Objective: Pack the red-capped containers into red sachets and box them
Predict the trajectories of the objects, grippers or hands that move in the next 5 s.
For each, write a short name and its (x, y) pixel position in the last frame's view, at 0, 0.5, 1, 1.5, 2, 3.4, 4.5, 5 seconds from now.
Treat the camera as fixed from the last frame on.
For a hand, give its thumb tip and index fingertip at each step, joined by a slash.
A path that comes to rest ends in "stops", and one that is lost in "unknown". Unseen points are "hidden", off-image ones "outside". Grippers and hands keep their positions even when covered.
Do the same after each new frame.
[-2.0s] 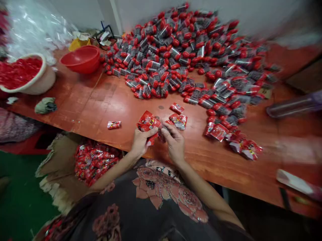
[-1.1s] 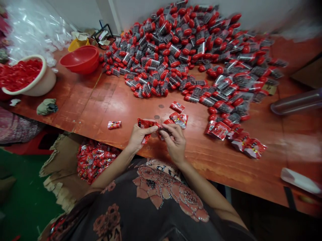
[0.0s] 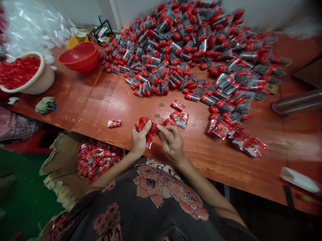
stack of red sachets: (144, 127) (147, 124) (147, 123) (145, 122) (145, 121) (145, 122) (143, 115) (140, 111)
red-capped container: (157, 129) (165, 132) (162, 129) (158, 127) (159, 126) (159, 118) (155, 112) (156, 113)
left hand: (151, 122)/(149, 127) (159, 127)/(155, 126) (159, 125)/(156, 126) (157, 123)/(154, 122) (156, 122)/(153, 117) (148, 118)/(148, 117) (150, 112)/(150, 114) (144, 108)/(143, 109)
right hand: (161, 135)/(158, 125) (161, 132)/(164, 123) (162, 131)/(163, 124) (161, 132)/(158, 122) (162, 132)/(158, 123) (158, 122)/(160, 113) (158, 112)/(159, 103) (161, 95)/(161, 94)

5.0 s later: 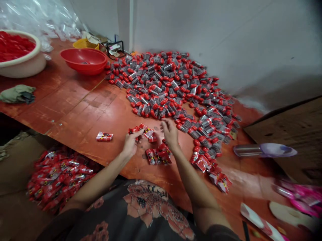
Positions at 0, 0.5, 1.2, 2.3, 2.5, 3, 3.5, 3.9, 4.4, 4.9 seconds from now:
stack of red sachets: (139, 131) (134, 129) (138, 133) (146, 138) (146, 140) (150, 141) (146, 141) (138, 139) (142, 137) (142, 131)
red-capped container: hidden hidden (153, 137) (158, 146) (158, 146) (159, 145) (154, 139) (162, 141) hidden hidden
left hand: (145, 130)/(143, 131) (137, 126)/(136, 127) (146, 132)/(144, 131) (158, 145)/(153, 142) (160, 148)/(156, 143) (161, 148)/(157, 143) (158, 150)/(155, 145) (145, 137)/(146, 135) (147, 137)/(147, 136) (147, 132)/(145, 133)

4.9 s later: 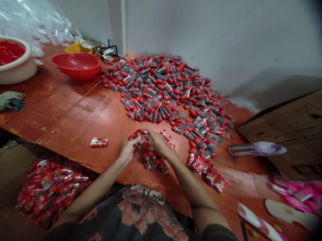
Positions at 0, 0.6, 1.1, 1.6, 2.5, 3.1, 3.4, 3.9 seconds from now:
stack of red sachets: (136, 135) (130, 136) (136, 140) (138, 143) (140, 147) (143, 149) (142, 147) (139, 143)
red-capped container: hidden (161, 125) (151, 144) (150, 152) (152, 156) (155, 151) stops
left hand: (141, 136)/(140, 137) (136, 132)/(134, 135) (143, 137)/(142, 139) (147, 144)/(143, 143) (150, 149)/(145, 146) (155, 156)/(152, 145) (153, 151)/(150, 144) (153, 150)/(148, 145)

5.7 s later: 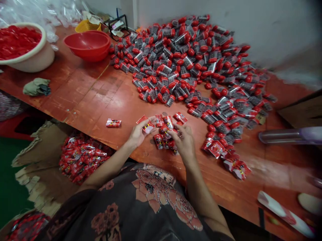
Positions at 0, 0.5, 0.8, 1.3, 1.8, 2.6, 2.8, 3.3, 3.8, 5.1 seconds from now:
stack of red sachets: (146, 125) (144, 116) (144, 118) (145, 118) (146, 120) stops
red-capped container: hidden hidden (170, 100) (159, 121) (162, 124) (162, 128) (161, 129) (164, 129) (159, 131) (163, 129)
left hand: (150, 120)/(154, 118) (150, 115)/(147, 113) (148, 112)/(146, 114) (149, 113)/(147, 115) (149, 113)/(146, 115) (151, 116)/(147, 117) stops
right hand: (167, 131)/(169, 125) (164, 107)/(162, 106) (167, 103)/(174, 96) (158, 128)/(159, 114) (161, 131)/(163, 116) (160, 132)/(163, 119) (160, 134)/(161, 121) (162, 132)/(165, 119) (159, 134)/(160, 121) (162, 134)/(165, 124)

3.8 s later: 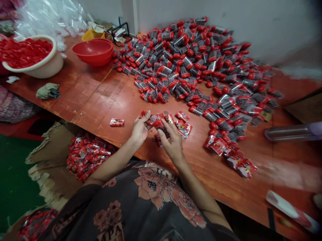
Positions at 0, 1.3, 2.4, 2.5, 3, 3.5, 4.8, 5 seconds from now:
stack of red sachets: (147, 118) (148, 119) (150, 118) (151, 117) (151, 117) (157, 123) hidden hidden
bunch of filled red sachets: (170, 132) (170, 132) (170, 132) (170, 132) (170, 132) (170, 132) (110, 146) (84, 160)
left hand: (151, 111)/(148, 114) (152, 112)/(149, 115) (161, 123)/(154, 110) (160, 123)/(153, 111) (161, 125)/(153, 112) (163, 129)/(159, 120) (111, 154)/(110, 145) (78, 162)/(78, 155)
right hand: (160, 130)/(161, 118) (163, 130)/(166, 120) (164, 129)/(165, 121) (164, 130)/(165, 122) (160, 134)/(163, 121) (161, 134)/(163, 128) (112, 156)/(108, 146) (90, 151)/(84, 149)

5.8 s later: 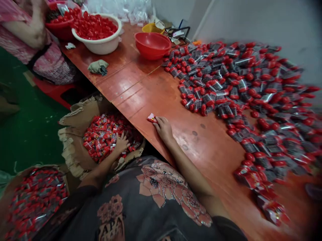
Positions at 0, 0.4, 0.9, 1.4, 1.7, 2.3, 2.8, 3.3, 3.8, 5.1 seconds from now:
single red sachet: (152, 119) (171, 138) (192, 143) (172, 130) (177, 132) (176, 134) (174, 138) (177, 142) (175, 141) (166, 122)
left hand: (133, 144)/(133, 142) (151, 134)/(152, 131) (192, 146)/(190, 139) (172, 128)/(166, 125) (178, 133)/(171, 130) (173, 129)/(173, 130) (170, 132)/(173, 131) (175, 138)/(176, 137) (172, 136)/(172, 137) (194, 147)/(194, 142)
right hand: (154, 123)/(154, 118) (171, 143)/(173, 132) (194, 144)/(191, 143) (185, 129)/(180, 125) (179, 133)/(179, 127) (183, 136)/(178, 133) (177, 139)/(174, 137) (178, 145)/(173, 142) (183, 144)/(180, 143) (187, 140)/(184, 138)

